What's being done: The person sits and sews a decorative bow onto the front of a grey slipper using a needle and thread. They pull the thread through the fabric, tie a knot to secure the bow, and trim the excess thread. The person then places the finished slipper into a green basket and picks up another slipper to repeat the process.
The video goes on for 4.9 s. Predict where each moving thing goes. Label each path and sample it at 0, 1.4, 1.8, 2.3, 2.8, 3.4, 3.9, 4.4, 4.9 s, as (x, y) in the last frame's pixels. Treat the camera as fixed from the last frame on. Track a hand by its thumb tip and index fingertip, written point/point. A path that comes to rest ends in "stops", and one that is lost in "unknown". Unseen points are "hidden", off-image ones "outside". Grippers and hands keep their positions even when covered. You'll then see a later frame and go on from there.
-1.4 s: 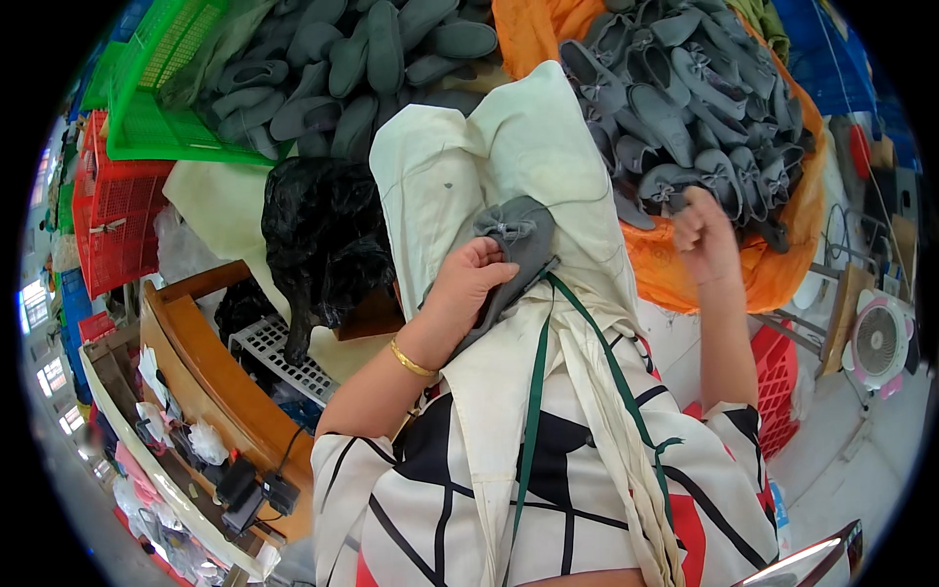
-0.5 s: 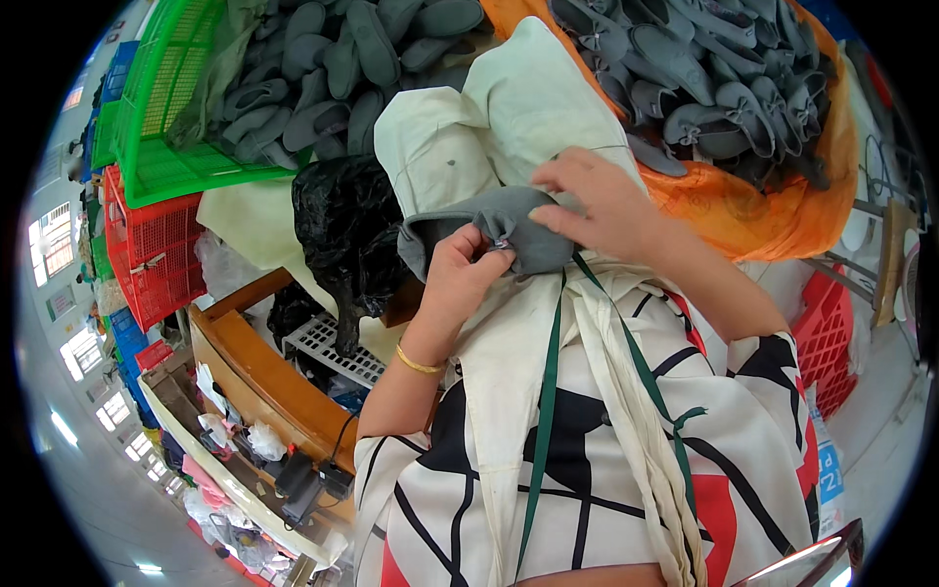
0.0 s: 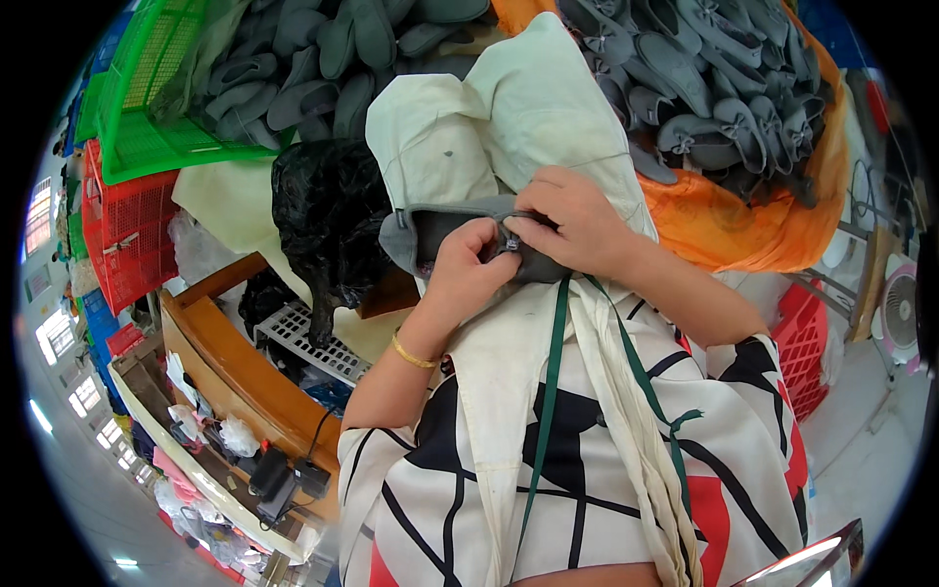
bunch of grey slippers: (367, 35) (367, 35) (367, 35) (367, 35) (367, 35) (416, 35) (413, 53) (434, 31) (434, 31)
left hand: (514, 259)/(503, 257) (472, 205)/(469, 205) (481, 203)/(478, 200) (363, 100)/(369, 100) (329, 7)/(327, 16) (384, 9)/(376, 23) (426, 59)/(409, 55) (410, 7)/(412, 11) outside/(431, 13)
right hand: (521, 225)/(530, 214) (722, 88)/(711, 87) (677, 80)/(666, 82) (572, 23)/(569, 29) outside outside (545, 14)/(551, 13) outside outside

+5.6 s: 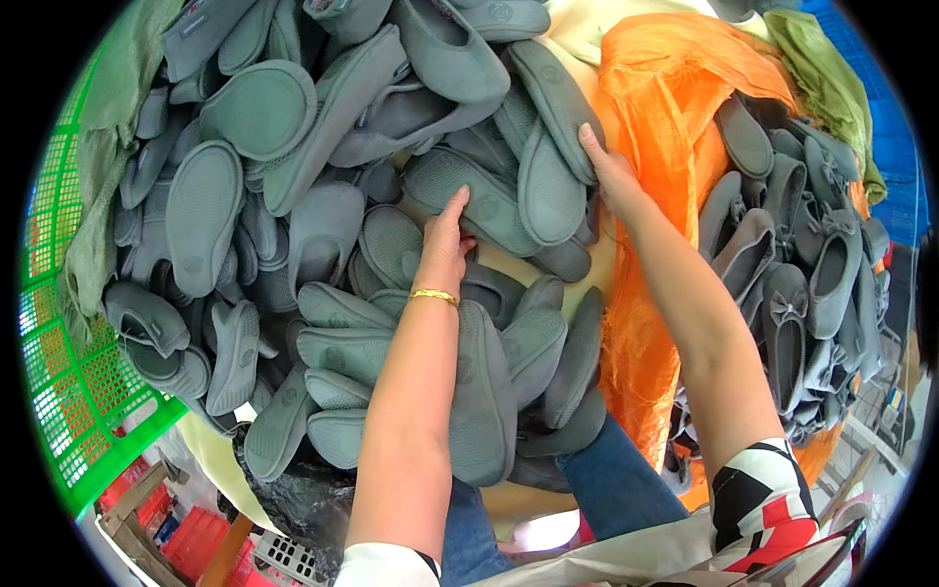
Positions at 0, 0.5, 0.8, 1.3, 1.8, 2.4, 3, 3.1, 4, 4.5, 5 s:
bunch of grey slippers: (521, 169) (524, 175) (558, 231) (447, 471) (422, 434) (448, 460) (448, 460) (448, 460) (448, 460) hidden hidden
plain grey slipper: hidden hidden hidden (409, 153) (409, 153) (404, 143) (418, 114) (407, 107) (432, 126) (341, 468) (325, 475)
plain grey slipper: hidden hidden hidden (514, 186) (514, 186) (503, 173) (563, 173) (583, 136) (542, 55) (394, 499) (367, 492)
left hand: (464, 187)/(469, 204) (483, 185)/(500, 183) (512, 232)/(530, 221) (387, 487)/(411, 461) (413, 455)/(406, 448) (411, 177)/(371, 171) (450, 177)/(438, 149) (441, 161)/(432, 136) (452, 124)/(486, 120) (324, 473)/(328, 458) (354, 511)/(346, 494)
right hand: (584, 127)/(584, 151) (588, 138)/(561, 169) (651, 203)/(594, 207) (519, 476)/(493, 449) (486, 495)/(510, 429) (516, 181)/(518, 204) (588, 180)/(576, 179) (595, 134)/(580, 132) (523, 81)/(523, 99) (428, 524)/(460, 501) (485, 578)/(504, 554)

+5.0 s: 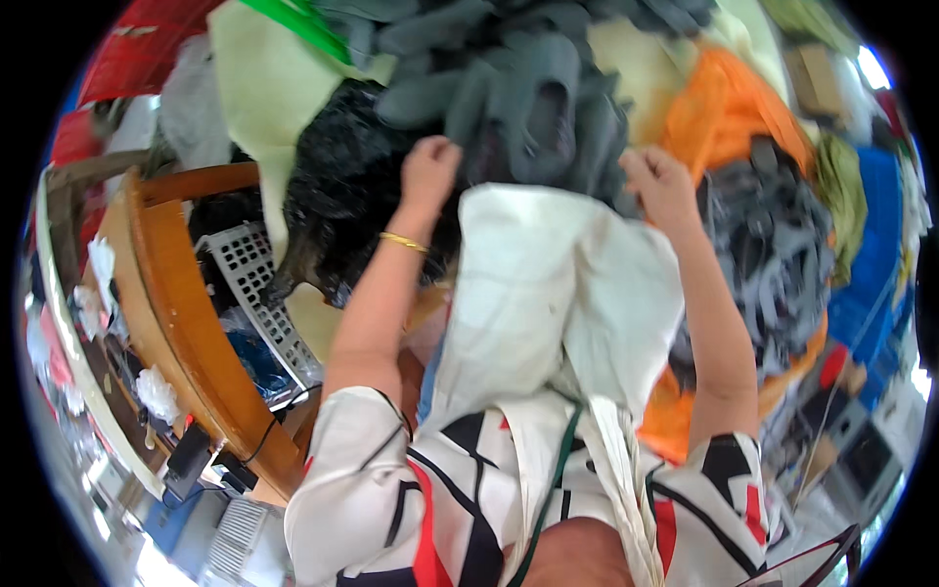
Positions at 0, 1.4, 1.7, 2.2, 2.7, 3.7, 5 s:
handful of grey bows: hidden hidden hidden hidden hidden (351, 244) (589, 360)
left hand: (458, 150)/(450, 143) (424, 275)/(409, 287) (379, 221)/(382, 228) (400, 223)/(392, 225) (416, 223)/(413, 228) (355, 235)/(350, 219) (553, 395)/(541, 383)
right hand: (631, 158)/(629, 168) (782, 391)/(779, 387) (730, 316)/(727, 313) (686, 288)/(683, 287) (683, 290)/(681, 288) (680, 294)/(676, 295) (751, 451)/(752, 446)

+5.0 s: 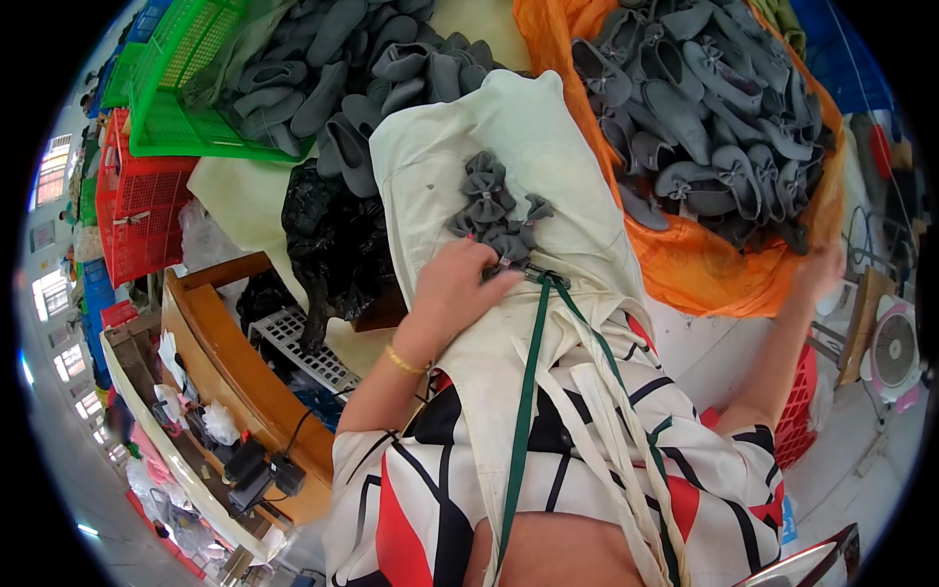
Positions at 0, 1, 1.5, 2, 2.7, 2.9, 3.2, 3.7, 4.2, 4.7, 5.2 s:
needle and thread: (811, 249) (499, 225) (509, 235) (502, 249) (504, 258) (507, 258) (504, 265) (618, 213) (717, 171) (784, 145) (587, 144)
handful of grey bows: (496, 213) (478, 190) stops
grey fabric bow: hidden (494, 236) (492, 244) (490, 255) (492, 268) (494, 267) (493, 265) (478, 237) (467, 242) (448, 200) (480, 165)
left hand: (495, 267)/(479, 263) (490, 236)/(497, 229) (486, 253)/(489, 234) (486, 263)/(487, 243) (495, 275)/(493, 258) (497, 274)/(495, 257) (501, 273)/(500, 258) (478, 241)/(473, 226) (486, 242)/(478, 224) (441, 212)/(436, 196) (495, 167)/(492, 163)
right hand: (828, 237)/(826, 233) (512, 226)/(512, 219) (526, 235)/(523, 233) (528, 253)/(515, 248) (514, 260)/(513, 264) (514, 261)/(513, 259) (510, 259)/(502, 235) (552, 395)/(521, 392) (477, 267)/(468, 255) (823, 145)/(823, 155) (596, 166)/(597, 144)

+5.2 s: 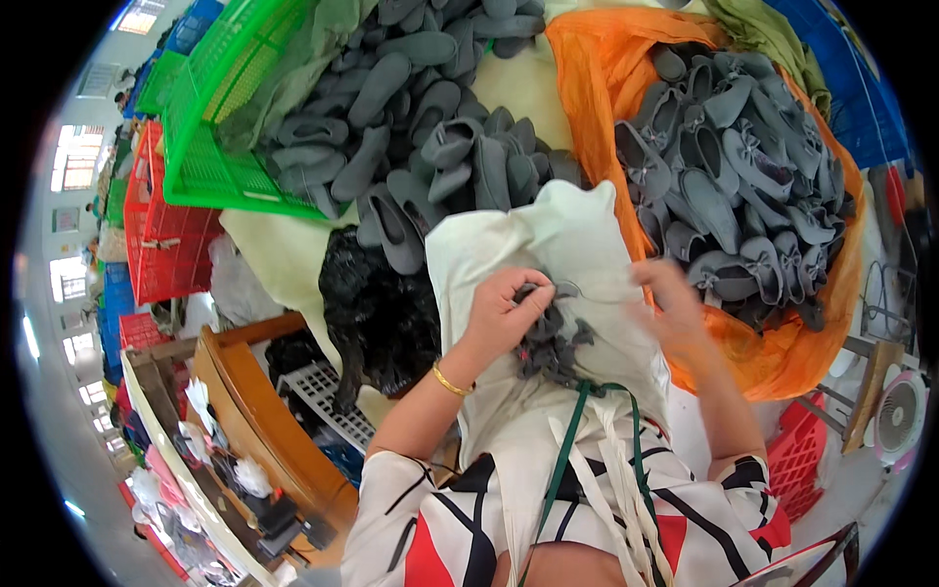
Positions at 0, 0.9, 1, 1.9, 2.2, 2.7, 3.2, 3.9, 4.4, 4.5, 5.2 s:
needle and thread: (634, 273) (604, 272) (606, 281) (505, 366) (517, 341) (515, 339) (514, 340) (513, 343) (508, 337) (496, 336) (513, 315)
grey fabric bow: (534, 292) (586, 267) (590, 276) (492, 373) (494, 361) stops
grey slipper: hidden (431, 173) (441, 244) (489, 345) (493, 341) (492, 343) (492, 347) (492, 345) (492, 344) (490, 345) (482, 356)
left hand: (549, 296)/(546, 290) (429, 227)/(419, 225) (441, 309)/(431, 312) (486, 344)/(493, 335) (488, 337)/(494, 331) (490, 340)/(494, 334) (495, 342)/(500, 333) (488, 340)/(490, 338) (491, 339)/(496, 336) (496, 342)/(502, 335) (497, 348)/(509, 342)
right hand: (640, 296)/(643, 275) (603, 280)/(599, 275) (606, 288)/(602, 282) (517, 370)/(513, 358) (528, 348)/(527, 341) (530, 344)/(523, 337) (525, 345)/(525, 342) (527, 350)/(523, 342) (518, 344)/(518, 336) (512, 338)/(512, 330) (520, 312)/(522, 318)

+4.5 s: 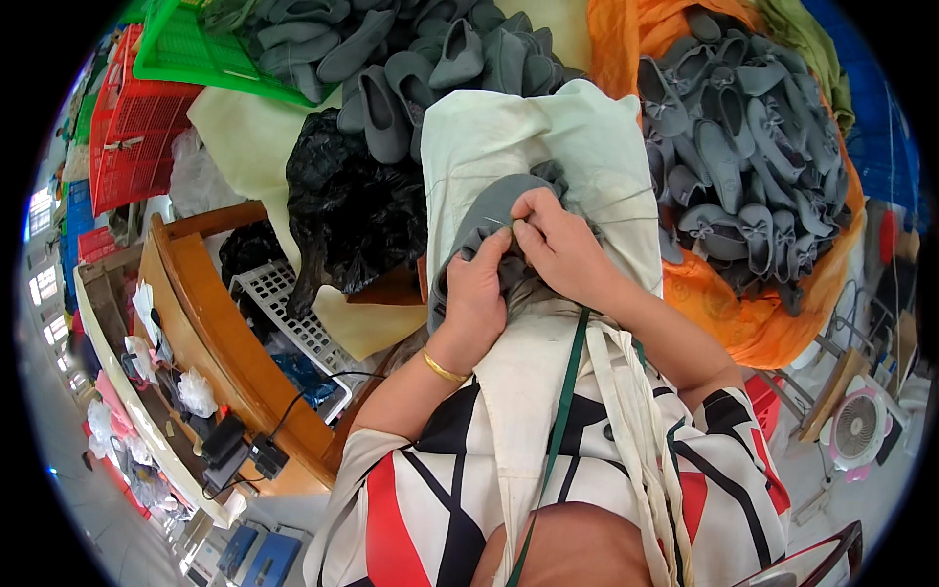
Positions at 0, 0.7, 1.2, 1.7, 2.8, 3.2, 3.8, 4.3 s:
needle and thread: (502, 223) (534, 196) (865, 290) (642, 232) hidden hidden (616, 248) (546, 271)
grey fabric bow: (494, 261) (497, 257) (516, 191) (535, 227) (512, 251) (529, 245) (534, 250) (529, 259)
grey slipper: (490, 235) (480, 247) (494, 173) (555, 212) (543, 230) (545, 232) (546, 228) (536, 229)
left hand: (498, 232)/(506, 226) (499, 238)/(512, 235) (540, 191)/(529, 199) (561, 235)/(543, 218) (535, 263)/(519, 250) (540, 267)/(532, 255) (531, 257)/(537, 256) (517, 255)/(532, 259)
right hand: (521, 229)/(521, 219) (544, 194)/(542, 203) (881, 293)/(877, 301) (647, 246)/(643, 228) (591, 249)/(602, 250) (613, 255)/(623, 255) (626, 253)/(620, 247) (565, 284)/(558, 274)

